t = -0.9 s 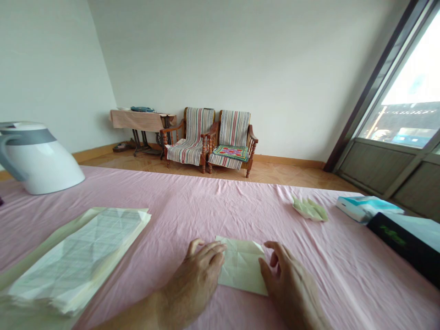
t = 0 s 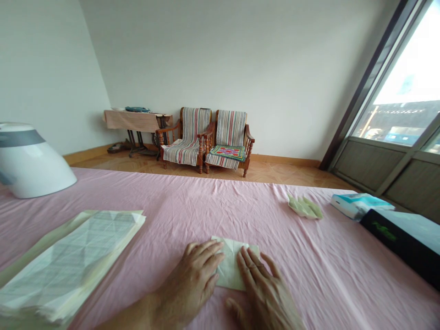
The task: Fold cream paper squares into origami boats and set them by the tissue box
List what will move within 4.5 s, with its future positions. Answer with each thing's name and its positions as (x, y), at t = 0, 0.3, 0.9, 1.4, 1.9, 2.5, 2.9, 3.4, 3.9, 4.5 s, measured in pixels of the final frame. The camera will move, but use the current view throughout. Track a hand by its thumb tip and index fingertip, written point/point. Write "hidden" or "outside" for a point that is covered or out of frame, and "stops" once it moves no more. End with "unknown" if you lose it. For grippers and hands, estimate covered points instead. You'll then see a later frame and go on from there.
left hand: (213, 273)/(230, 258) (215, 274)/(231, 259) (219, 280)/(235, 261) (226, 296)/(236, 262) (224, 298)/(235, 264) (223, 297)/(234, 263) (223, 295)/(234, 264) (222, 294)/(234, 264) (222, 293)/(233, 262) (222, 294)/(236, 267)
right hand: (234, 298)/(236, 256) (228, 297)/(234, 255) (224, 308)/(229, 260) (230, 290)/(236, 252) (229, 294)/(238, 249) (229, 293)/(239, 249) (231, 291)/(239, 250) (229, 294)/(245, 253) (229, 294)/(240, 252) (227, 291)/(242, 258)

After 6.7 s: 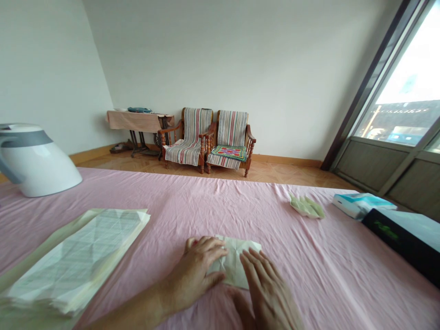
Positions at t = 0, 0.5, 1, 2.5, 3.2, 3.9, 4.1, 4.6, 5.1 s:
left hand: (226, 274)/(234, 254) (223, 275)/(230, 260) (214, 270)/(224, 245) (218, 270)/(226, 279) (216, 268)/(221, 274) (216, 275)/(225, 249) (216, 274)/(225, 245) (219, 275)/(230, 269) (220, 275)/(228, 281)
right hand: (235, 287)/(242, 267) (224, 294)/(236, 254) (235, 291)/(255, 250) (277, 275)/(261, 264) (262, 299)/(246, 267) (249, 267)/(248, 270) (250, 262)/(253, 244) stops

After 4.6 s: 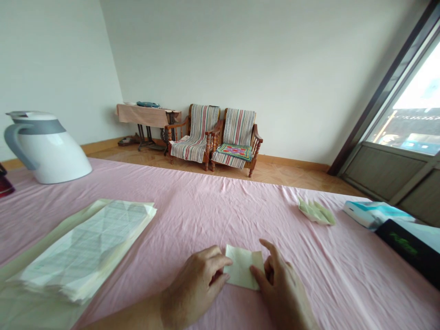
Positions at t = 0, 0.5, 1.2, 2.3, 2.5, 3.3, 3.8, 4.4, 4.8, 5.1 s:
left hand: (224, 275)/(237, 270) (226, 275)/(234, 282) (227, 279)/(234, 278) (226, 284)/(237, 270) (225, 281)/(237, 270) (227, 272)/(230, 288) (235, 280)/(230, 294) (231, 290)/(229, 303) (233, 294)/(237, 303) (234, 296)/(235, 307)
right hand: (255, 264)/(259, 243) (254, 264)/(259, 245) (237, 287)/(238, 254) (242, 291)/(255, 255) (245, 285)/(253, 251) (261, 282)/(250, 270) (257, 286)/(246, 280) (255, 279)/(258, 292) (255, 270)/(258, 283) (256, 270)/(258, 280)

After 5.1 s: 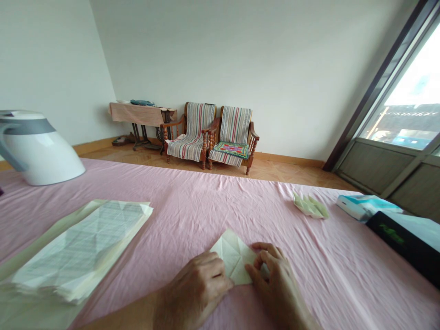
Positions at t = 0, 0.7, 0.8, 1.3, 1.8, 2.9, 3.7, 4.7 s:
left hand: (230, 289)/(231, 300) (232, 293)/(232, 301) (232, 292)/(228, 302) (231, 290)/(234, 300) (220, 278)/(236, 280) (225, 289)/(227, 301) (223, 283)/(218, 281) (227, 277)/(219, 278)
right hand: (252, 264)/(254, 273) (258, 268)/(249, 255) (250, 281)/(240, 266) (236, 307)/(238, 273) (238, 301)/(245, 269) (243, 284)/(230, 277) (251, 296)/(235, 301) (261, 302)/(237, 303)

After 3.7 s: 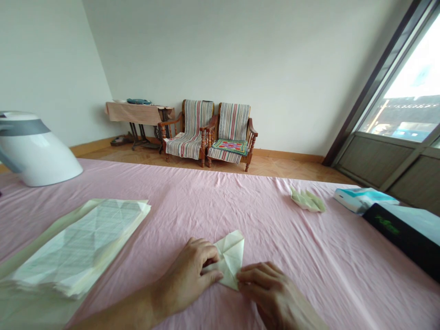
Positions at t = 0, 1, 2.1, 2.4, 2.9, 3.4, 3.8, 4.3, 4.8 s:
cream paper square: (229, 258) (230, 258) (230, 255) (230, 254) (228, 255) (229, 251) (226, 251) (226, 248) (224, 252)
left hand: (220, 276)/(215, 274) (224, 270)/(216, 271) (226, 272)/(231, 279) (224, 280)/(233, 284) (228, 285)/(233, 284) (226, 291)/(231, 282) (228, 302)/(226, 282) (226, 307)/(227, 289) (215, 296)/(215, 266)
right hand: (247, 288)/(231, 293) (257, 293)/(233, 295) (236, 299)/(230, 293) (236, 294)/(229, 293) (248, 294)/(241, 306) (249, 284)/(229, 275) (239, 275)/(224, 254) (233, 281)/(221, 261) (230, 288)/(221, 263)

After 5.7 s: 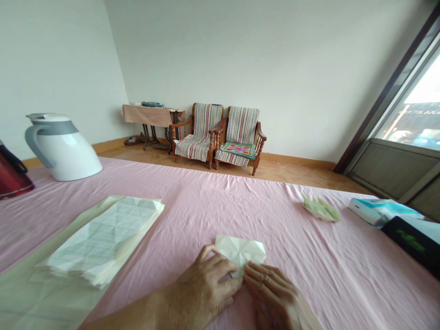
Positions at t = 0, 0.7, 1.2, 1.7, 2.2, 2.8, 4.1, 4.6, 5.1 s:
left hand: (237, 296)/(247, 289) (237, 294)/(249, 287) (232, 292)/(245, 289) (237, 292)/(252, 285) (235, 286)/(250, 280) (232, 254)/(237, 252) (225, 270)/(238, 264) (242, 281)/(245, 261) (237, 277)/(236, 266)
right hand: (263, 296)/(239, 274) (269, 274)/(258, 250) (259, 279)/(237, 260) (258, 252)/(252, 233) (253, 253)/(246, 250) (253, 254)/(246, 255) (266, 276)/(248, 268) (249, 278)/(240, 258) (250, 270)/(250, 264)

